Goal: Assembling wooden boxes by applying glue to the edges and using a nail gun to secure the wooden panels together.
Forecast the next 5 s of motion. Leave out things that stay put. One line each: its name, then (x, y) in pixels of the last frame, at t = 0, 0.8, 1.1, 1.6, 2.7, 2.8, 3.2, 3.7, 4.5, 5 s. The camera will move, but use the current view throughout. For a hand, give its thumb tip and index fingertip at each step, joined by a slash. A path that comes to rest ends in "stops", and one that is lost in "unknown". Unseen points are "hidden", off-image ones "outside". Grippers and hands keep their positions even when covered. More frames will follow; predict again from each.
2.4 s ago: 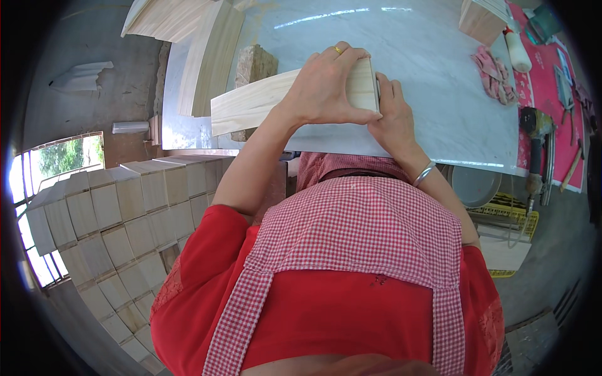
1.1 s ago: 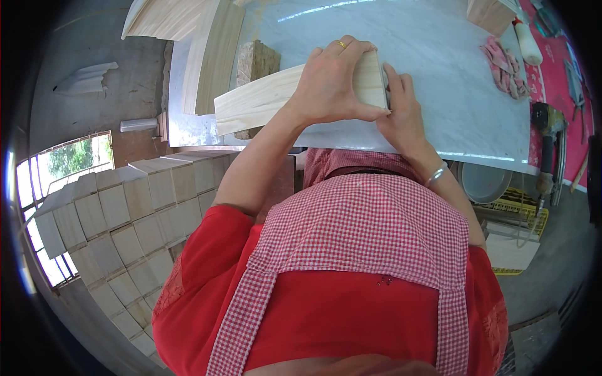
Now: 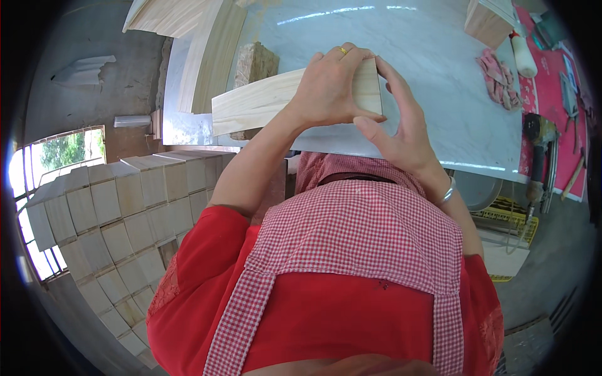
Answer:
long pale wooden plank: (287, 96) (291, 90) (296, 84) (298, 81) (301, 92) (302, 91) (294, 90) (301, 90) (298, 90) (295, 50)
small wooden end panel: (380, 89) (381, 106) (381, 112) (380, 113) (370, 118) (371, 118) hidden hidden hidden hidden
pneumatic nail gun: (540, 141) (540, 134) (552, 125) (467, 101) (447, 90) (448, 90) (440, 78) (420, 38) (433, 36) (546, 130)
left hand: (374, 114)/(369, 58) (383, 108)/(375, 55) (386, 105)/(379, 54) (388, 110)/(378, 57) (375, 106)/(359, 66) (383, 109)/(370, 67) (370, 93)/(342, 56) (393, 111)/(368, 65) (391, 112)/(365, 61) outside/(307, 3)
right hand: (363, 121)/(381, 61) (534, 146)/(551, 139) (546, 143)/(556, 142) (488, 129)/(491, 95) (475, 127)/(478, 86) (476, 128)/(479, 87) (471, 107)/(469, 72) (457, 66)/(453, 31) (461, 70)/(460, 32) (540, 154)/(553, 138)

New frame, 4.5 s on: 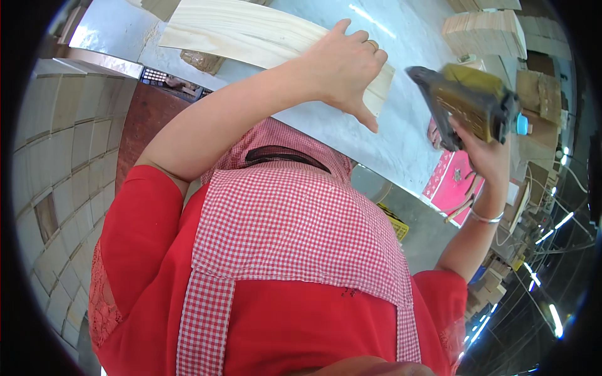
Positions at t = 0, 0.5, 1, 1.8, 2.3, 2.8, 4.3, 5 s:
long pale wooden plank: (277, 39) (367, 20) (379, 82) (372, 91) (372, 91) (372, 91) (372, 91) (334, 78)
small wooden end panel: hidden hidden hidden (454, 90) (444, 112) (454, 100) (407, 131) (402, 140)
pneumatic nail gun: (466, 103) (455, 173) (458, 184) stops
crumpled pink rag: (435, 133) (435, 133) (451, 124) (461, 156) stops
left hand: (363, 111)/(367, 58) outside (326, 33)/(327, 32) (274, 71)/(286, 84) (341, 141)/(338, 137) (432, 84)/(427, 72) (390, 155)/(413, 133) (365, 139)/(393, 108)
right hand: (448, 122)/(463, 100) (439, 185)/(455, 179) (436, 122)/(452, 117) (441, 73)/(463, 107) (431, 107)/(438, 112) (452, 100)/(456, 101) (399, 144)/(421, 133) (388, 144)/(415, 131)

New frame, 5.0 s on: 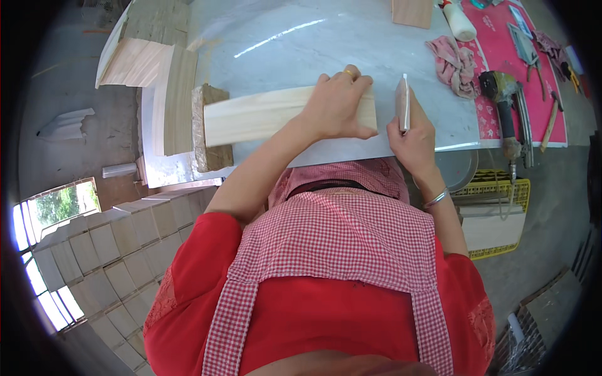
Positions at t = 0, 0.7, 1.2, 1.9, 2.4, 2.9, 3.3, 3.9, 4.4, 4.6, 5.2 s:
long pale wooden plank: (287, 113) (276, 107) (278, 106) (279, 106) (281, 108) (282, 107) (283, 106) (280, 108) (283, 107) (284, 106) (276, 106)
small wooden end panel: (404, 103) (368, 98) (369, 99) (369, 100) (372, 98) (372, 98) (372, 97) (374, 97) (374, 105) (374, 108) (375, 117)
pneumatic nail gun: (503, 99) (503, 99) (503, 99) (503, 99) (503, 99) (503, 99) (503, 99) (503, 99) (502, 95) (502, 92) (492, 87)
left hand: (366, 132)/(367, 84) (362, 126)/(356, 65) (363, 123)/(359, 65) (363, 124)/(359, 66) (365, 122)/(360, 65) (366, 122)/(360, 65) (368, 121)/(360, 66) (368, 121)/(359, 65) (374, 116)/(362, 62) (379, 116)/(366, 64) (385, 114)/(372, 62)
right hand: (395, 119)/(407, 84) (363, 121)/(373, 73) (363, 121)/(372, 73) (363, 120)/(372, 75) (367, 140)/(379, 100) (370, 144)/(379, 112) (372, 147)/(379, 111) (365, 150)/(381, 87) (507, 125)/(526, 112) (503, 127)/(515, 109) (497, 121)/(503, 101)

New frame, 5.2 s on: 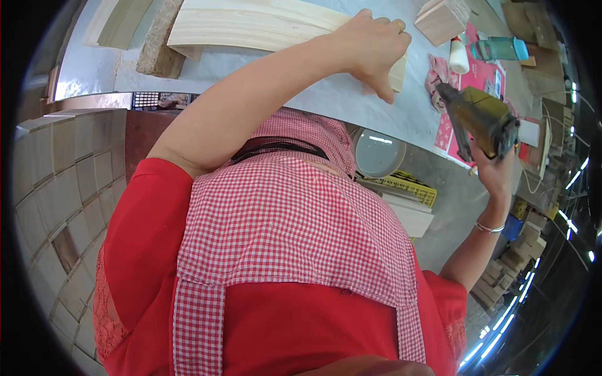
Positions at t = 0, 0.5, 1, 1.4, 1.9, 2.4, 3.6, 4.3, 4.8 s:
long pale wooden plank: (287, 26) (287, 29) (287, 28) (287, 29) (285, 35) (299, 53) (318, 60) (323, 64) (329, 60)
small wooden end panel: (191, 52) (191, 52) (190, 53) (189, 56) (186, 59) hidden (237, 21) (264, 27) (266, 30)
small wooden end panel: (370, 88) (372, 90) hidden hidden hidden hidden (415, 85) (428, 83) (431, 84)
pneumatic nail gun: (480, 120) (468, 112) (464, 106) (466, 67) (462, 62) (491, 114) (468, 119) stops
white glue bottle with red nozzle: (458, 56) (458, 56) (458, 56) (458, 56) (458, 56) (458, 56) (496, 73) (303, 35) (303, 8)
left hand: (382, 91)/(396, 45) (386, 93)/(394, 51) (387, 86)/(391, 40) (386, 93)/(382, 44) (386, 96)/(381, 46) (338, 47)/(327, 22) (343, 86)/(348, 51) (330, 75)/(323, 36) (331, 78)/(326, 37)
right hand: (469, 142)/(477, 132) (466, 142)/(473, 116) (469, 131)/(477, 106) (464, 94)/(469, 72) (462, 89)/(468, 68) (475, 136)/(488, 125) (500, 75)/(504, 78) (319, 51)/(347, 13) (316, 23)/outside

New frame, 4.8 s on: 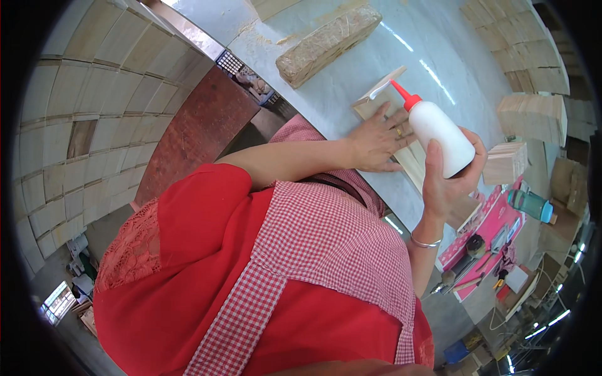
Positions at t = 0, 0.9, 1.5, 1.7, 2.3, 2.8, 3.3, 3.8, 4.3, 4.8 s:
long pale wooden plank: (409, 155) (395, 138) (392, 136) (392, 136) (391, 135) (393, 146) stops
small wooden end panel: (378, 96) (351, 61) (350, 61) (350, 63) (347, 62) (373, 79) stops
small wooden end panel: (465, 211) (450, 200) (449, 198) (448, 199) (448, 195) (453, 214) stops
white glue bottle with red nozzle: (439, 136) (475, 264) (471, 259) (478, 248) (484, 249) (490, 201) (493, 204) stops
long pale wooden plank: hidden hidden hidden hidden hidden outside outside (485, 92) (487, 139) (468, 142)
left hand: (402, 168)/(418, 134) (379, 147)/(403, 112) (376, 144)/(401, 110) (376, 147)/(400, 111) (372, 143)/(397, 110) (394, 40)/outside outside (410, 53)/(439, 51) (461, 211)/(510, 177) (456, 226)/(493, 198)
right hand: (432, 140)/(463, 130) (478, 275)/(490, 266) (469, 260)/(484, 258) (478, 247)/(491, 247) (484, 250)/(488, 253) (489, 201)/(492, 210) (496, 232)/(501, 237) (507, 192)/(502, 169) (489, 210)/(503, 201) (469, 231)/(488, 221)

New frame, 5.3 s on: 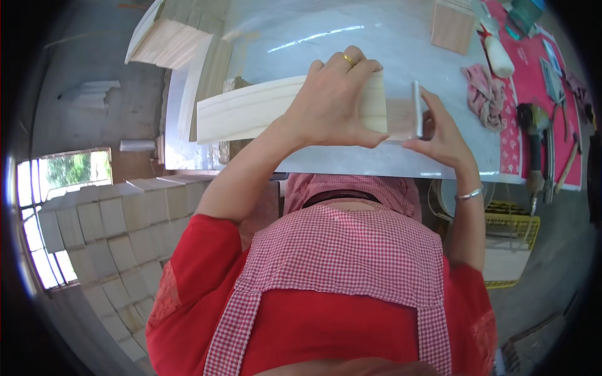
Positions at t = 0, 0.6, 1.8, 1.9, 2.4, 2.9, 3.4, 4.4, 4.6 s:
long pale wooden plank: (391, 120) hidden hidden hidden hidden hidden (334, 137) stops
small wooden end panel: (412, 113) (399, 111) (401, 112) (401, 112) (403, 111) hidden hidden hidden hidden
long pale wooden plank: (287, 106) (312, 105) (315, 105) (316, 104) (317, 103) (316, 103) (314, 105) (307, 111) (299, 109)
left hand: (374, 130)/(377, 69) (389, 134)/(392, 75) (388, 134)/(391, 77) (389, 135)/(392, 78) (386, 133)/(392, 78) (390, 133)/(392, 76) (390, 132)/(392, 75) (396, 129)/(395, 72) (400, 128)/(397, 72)
right hand: (407, 145)/(417, 87) (389, 144)/(397, 87) (390, 138)/(403, 76) (386, 146)/(402, 83) (384, 136)/(407, 81) (387, 183)/(406, 126) (393, 175)/(404, 129) (525, 145)/(542, 137) (529, 152)/(545, 140)

